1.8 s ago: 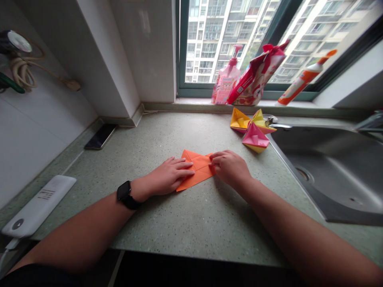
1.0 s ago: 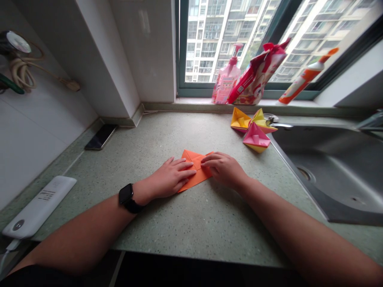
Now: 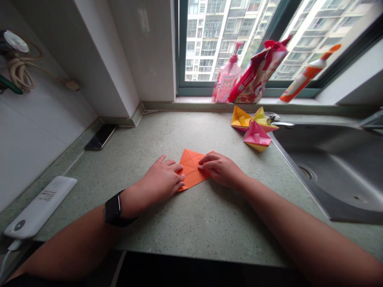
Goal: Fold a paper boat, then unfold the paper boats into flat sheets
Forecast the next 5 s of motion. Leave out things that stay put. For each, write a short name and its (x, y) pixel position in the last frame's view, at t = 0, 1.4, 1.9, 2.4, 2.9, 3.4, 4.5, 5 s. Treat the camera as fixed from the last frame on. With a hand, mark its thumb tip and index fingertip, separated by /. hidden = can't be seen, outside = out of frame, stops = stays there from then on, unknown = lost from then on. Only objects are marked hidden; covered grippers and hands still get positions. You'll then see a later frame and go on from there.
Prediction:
orange folded paper: (193, 168) (196, 167) (194, 166) (194, 167) (194, 166) (195, 163) (198, 159) (195, 153)
left hand: (184, 184)/(180, 184) (190, 196)/(193, 183) (189, 185)/(190, 186) (188, 186)/(192, 186) (184, 187)/(191, 186) (183, 178)/(183, 180) (182, 175)/(194, 168) (194, 193)/(207, 170)
right hand: (206, 167)/(197, 171) (216, 161)/(209, 165) (208, 164)/(200, 168) (206, 166)/(197, 170) (206, 166)/(197, 170) (205, 163)/(197, 162) (207, 163)/(200, 161) (204, 161)/(202, 143)

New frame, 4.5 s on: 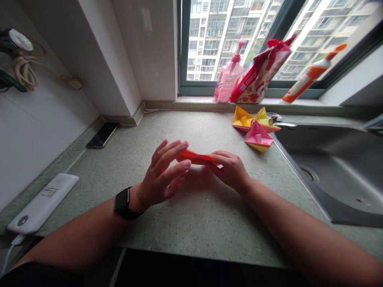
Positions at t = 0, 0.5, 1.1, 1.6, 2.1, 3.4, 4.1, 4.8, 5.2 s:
orange folded paper: (198, 159) (196, 153) (196, 160) (200, 169) (198, 163) (192, 158) stops
left hand: (182, 174)/(195, 167) (194, 192)/(208, 169) (188, 170)/(193, 170) (187, 170)/(193, 173) (183, 167)/(190, 165) (180, 164)/(182, 163) (185, 173)/(194, 171) (188, 179)/(194, 172) (188, 179)/(193, 172)
right hand: (208, 162)/(201, 161) (205, 161)/(203, 142) (209, 166)/(193, 154) (205, 162)/(198, 159) (210, 159)/(202, 158) (204, 166)/(194, 166) (199, 172)/(191, 169) (200, 168)/(197, 169) (207, 159)/(205, 164)

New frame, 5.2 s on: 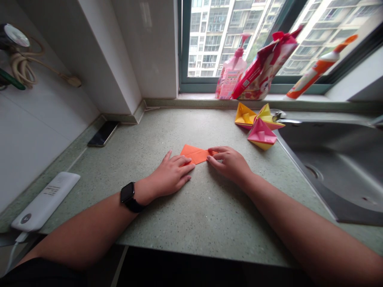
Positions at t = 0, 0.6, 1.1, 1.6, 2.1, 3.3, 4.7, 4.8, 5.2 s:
left hand: (190, 178)/(195, 170) (190, 177)/(195, 170) (190, 178)/(195, 169) (187, 172)/(186, 175) (182, 175)/(175, 178) (185, 180)/(174, 184) (193, 185)/(197, 174) stops
right hand: (209, 157)/(207, 162) (214, 152)/(212, 159) (201, 167)/(196, 168) (201, 169)/(194, 168) (201, 169)/(195, 168) (201, 169)/(195, 169) (206, 159)/(205, 164) (208, 157)/(206, 161) (213, 154)/(210, 160)

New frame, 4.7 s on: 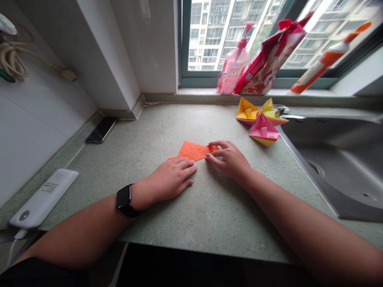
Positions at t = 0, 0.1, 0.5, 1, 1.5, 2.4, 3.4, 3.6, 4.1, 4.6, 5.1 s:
orange folded paper: (194, 151) (194, 152) (194, 151) (193, 151) (192, 152) (193, 156) (203, 157) (206, 159) (188, 155) (191, 155) (178, 158)
left hand: (193, 182)/(197, 171) (193, 181)/(197, 172) (192, 180)/(196, 172) (192, 179)/(197, 171) (185, 167)/(186, 167) (176, 160)/(180, 159) (198, 190)/(201, 171) (195, 183)/(207, 175) (186, 165)/(190, 166) (192, 176)/(193, 173) (193, 172)/(196, 173)
right hand: (207, 156)/(206, 160) (209, 154)/(207, 158) (213, 151)/(211, 156) (208, 155)/(203, 156) (203, 162)/(197, 154) (209, 153)/(202, 154) (214, 148)/(219, 135) (213, 147)/(218, 137) (218, 142)/(216, 136) (199, 183)/(193, 170) (198, 173)/(197, 172)

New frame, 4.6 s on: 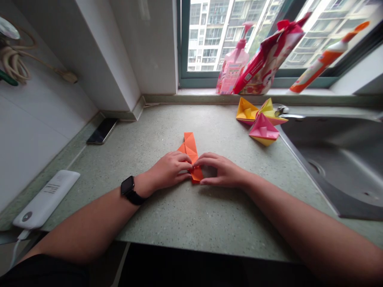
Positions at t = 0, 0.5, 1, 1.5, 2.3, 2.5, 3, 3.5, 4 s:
orange folded paper: (191, 155) (178, 158) (176, 159) (175, 158) (175, 158) (176, 158) (176, 158) (175, 158) (184, 162)
left hand: (192, 177)/(193, 174) (193, 173)/(196, 173) (193, 177)/(204, 170) (192, 179)/(200, 167) (194, 176)/(198, 175) (193, 176)/(197, 174) (193, 177)/(197, 174) (192, 177)/(197, 175) (189, 169)/(188, 157)
right hand: (199, 183)/(193, 170) (198, 173)/(197, 172) (202, 163)/(201, 162) (201, 164)/(200, 165) (200, 165)/(198, 168) (203, 160)/(204, 165) (202, 161)/(202, 166) (200, 166)/(197, 168) (203, 159)/(203, 164)

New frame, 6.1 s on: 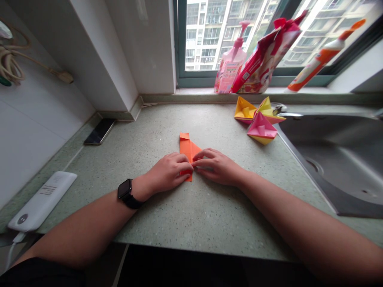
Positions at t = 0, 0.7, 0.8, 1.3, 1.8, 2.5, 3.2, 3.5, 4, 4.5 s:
left hand: (190, 174)/(192, 174) (185, 167)/(189, 164) (186, 168)/(189, 164) (186, 168)/(189, 165) (185, 172)/(189, 157) (189, 165)/(187, 151) (190, 166)/(186, 149) (183, 171)/(183, 146) (190, 184)/(187, 168) (191, 187)/(190, 172)
right hand: (197, 170)/(191, 170) (197, 173)/(189, 170) (196, 175)/(188, 172) (196, 179)/(185, 172) (195, 178)/(187, 171) (195, 175)/(185, 165) (196, 175)/(186, 167) (196, 175)/(186, 168) (196, 172)/(187, 167) (208, 146)/(205, 142)

